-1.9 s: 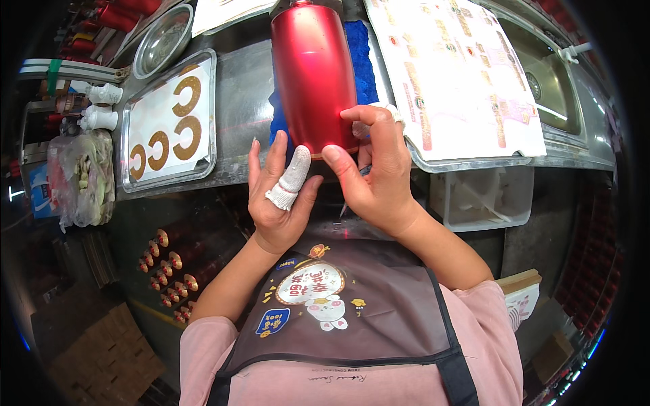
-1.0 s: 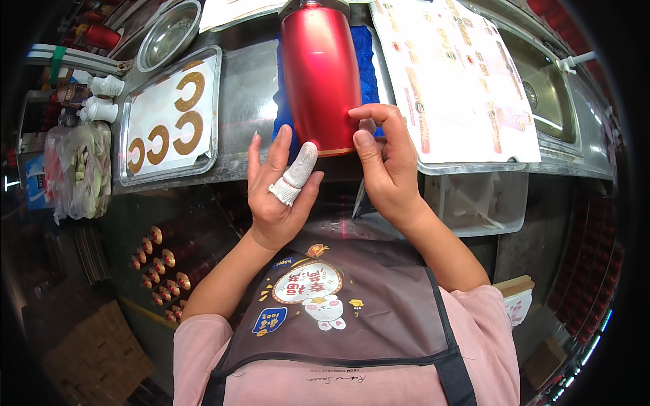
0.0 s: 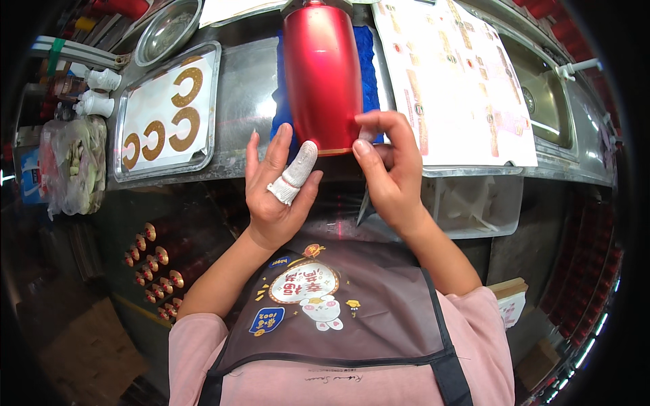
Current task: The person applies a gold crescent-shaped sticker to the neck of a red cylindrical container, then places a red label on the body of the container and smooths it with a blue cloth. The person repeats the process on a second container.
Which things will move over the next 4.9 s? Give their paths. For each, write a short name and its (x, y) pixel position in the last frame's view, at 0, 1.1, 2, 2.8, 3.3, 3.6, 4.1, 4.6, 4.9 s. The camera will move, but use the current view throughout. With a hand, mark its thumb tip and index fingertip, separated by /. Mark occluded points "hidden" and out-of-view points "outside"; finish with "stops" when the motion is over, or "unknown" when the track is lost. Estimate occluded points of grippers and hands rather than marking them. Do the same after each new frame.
dark blue scraper: (364, 208) (362, 250) (366, 252) (373, 253) (367, 253) (380, 252) (380, 252) (377, 251) (367, 232)
left hand: (313, 175)/(314, 148) (320, 157)/(327, 135) stops
right hand: (354, 146)/(358, 122) (360, 188)/(358, 152) (360, 187)/(353, 150) (358, 190)/(349, 154) (362, 188)/(356, 147) (363, 186)/(355, 152) (361, 188)/(351, 154) (360, 185)/(351, 157) (354, 166)/(355, 151)

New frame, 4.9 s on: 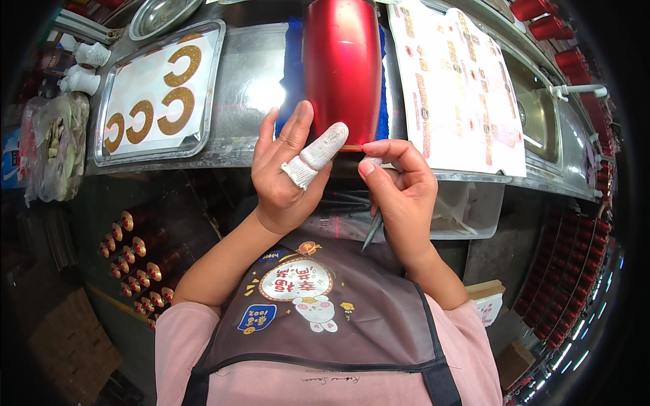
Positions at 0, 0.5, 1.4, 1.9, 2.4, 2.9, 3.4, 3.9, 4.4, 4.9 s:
red cylindrical bottle: (342, 73) (342, 73) (342, 71) (340, 74) (337, 73) (339, 68) (340, 60) (341, 72) stops
dark blue scraper: (373, 230) (367, 221) (374, 214) (363, 214) (362, 214) (379, 209) hidden hidden hidden hidden
left hand: (323, 150)/(335, 128) (321, 153)/(334, 129) (327, 165)/(331, 131) (321, 178)/(322, 145) (320, 174)/(327, 141) (351, 164)/(357, 141) (349, 139)/(372, 84) (334, 145)/(313, 80) (338, 145)/(310, 85) (320, 158)/(290, 90)
right hand: (364, 163)/(365, 148) (353, 157)/(362, 149) (368, 142)/(372, 144) (349, 146)/(370, 142) (351, 146)/(365, 142) (379, 148)/(375, 129) (356, 183)/(352, 167) (366, 183)/(366, 163) (364, 185)/(351, 167) (355, 189)/(354, 177)

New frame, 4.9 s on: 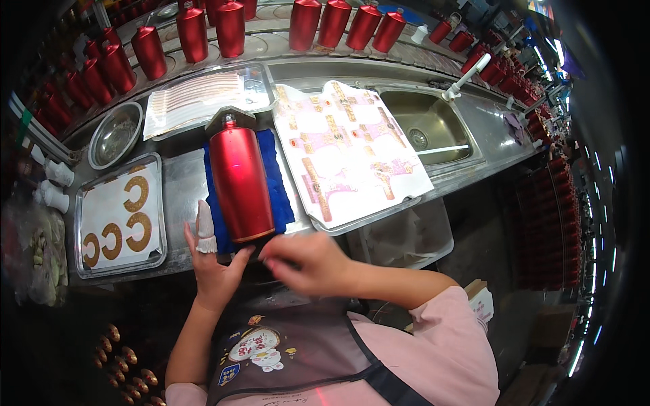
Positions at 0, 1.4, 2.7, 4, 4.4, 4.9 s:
red cylindrical bottle: (242, 181) (243, 184) (232, 179) (230, 171) (232, 171) (235, 175)
gold-lettered label decal: (375, 129) (396, 121) (233, 114) (232, 173) (234, 173) (238, 178)
dark blue scraper: hidden (425, 144) (286, 175) hidden hidden hidden
left hand: (249, 250)/(210, 205) (270, 241)/(231, 187) (199, 129)/(205, 126) (209, 199)/(188, 167) (241, 213)/(227, 167) (220, 204)/(187, 167)
right hand: (273, 264)/(268, 255) (401, 112)/(403, 114) (258, 101)/(262, 107) (261, 194)/(262, 154) (247, 208)/(235, 167) (264, 188)/(259, 145)

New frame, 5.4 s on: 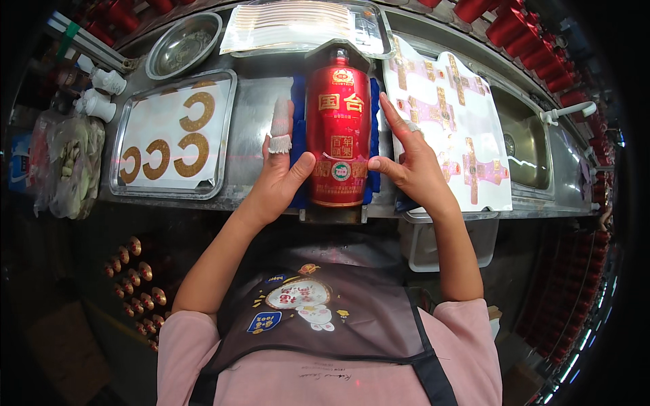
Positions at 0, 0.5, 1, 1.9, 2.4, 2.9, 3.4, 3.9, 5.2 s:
left hand: (313, 155)/(282, 103) (337, 189)/(327, 117) (321, 157)/(292, 102) (337, 184)/(329, 112) (328, 187)/(308, 108) (335, 190)/(311, 110) unknown
right hand: (363, 167)/(383, 102) (349, 183)/(352, 120) (350, 177)/(352, 109) (351, 180)/(350, 117) (353, 196)/(355, 120) (350, 190)/(352, 121) (344, 184)/(346, 119) (349, 178)/(356, 108) (353, 188)/(364, 117)

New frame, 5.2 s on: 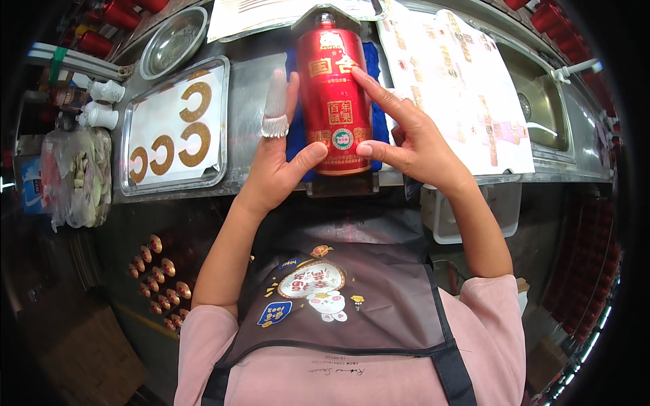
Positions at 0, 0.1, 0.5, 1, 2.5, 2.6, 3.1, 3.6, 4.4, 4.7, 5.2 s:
gold-lettered label decal: (337, 101) (338, 101) (341, 103) (347, 108) (338, 93) (342, 99) (342, 99) (338, 102) (302, 116) (306, 115) (337, 105)
dark blue scraper: (410, 187) (412, 189) (430, 97) (350, 40) (318, 136) (321, 144) (338, 189) (353, 179) (390, 155) (386, 154) (387, 60)
left hand: (328, 149)/(293, 76) (327, 149)/(292, 76) (341, 170)/(297, 96) (345, 175)/(297, 99) (292, 153)/(260, 106) (284, 154)/(252, 108) (303, 194)/(283, 113) (366, 176)/(329, 99) (339, 183)/(290, 97) (343, 179)/(298, 89) (343, 172)/(298, 97)
right hand: (359, 154)/(359, 77) (362, 151)/(361, 78) (433, 86)/(430, 71) (339, 48)/(321, 22) (344, 182)/(325, 173) (320, 206)/(300, 201) (342, 185)/(328, 169) (356, 159)/(349, 152) (383, 147)/(395, 138) (379, 135)/(393, 126) (367, 56)/(380, 47)

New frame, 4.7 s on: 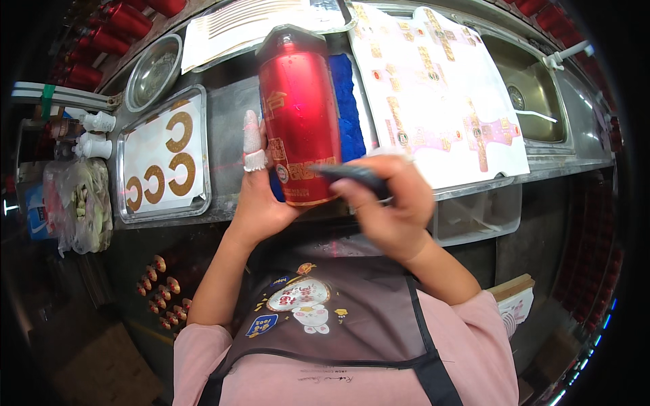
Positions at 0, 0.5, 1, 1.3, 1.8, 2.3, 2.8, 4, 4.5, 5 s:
gold-lettered label decal: (278, 142) (305, 130) (317, 131) (322, 129) (326, 125) (323, 122) (321, 134) (293, 135) (286, 143) (288, 147)
dark blue scraper: (355, 180) (347, 80) (307, 208) (382, 159) (337, 182) (287, 217) (374, 183) (352, 110) (357, 160) (351, 127)
left hand: (323, 200)/(270, 116) (321, 195)/(268, 125) (326, 191)/(268, 127) (345, 206)/(335, 160) (323, 192)/(278, 144) (305, 205)/(227, 160) (338, 194)/(287, 131) (323, 202)/(265, 129) (334, 212)/(269, 125) (286, 133)/(270, 84)
right hand: (347, 160)/(361, 149) (325, 78)/(339, 66) (313, 207)/(304, 198) (368, 159)/(379, 150) (329, 183)/(325, 170) (310, 205)/(282, 201) (357, 195)/(359, 184) (344, 145)/(339, 135) (347, 168)/(358, 160) (345, 129)/(356, 119)

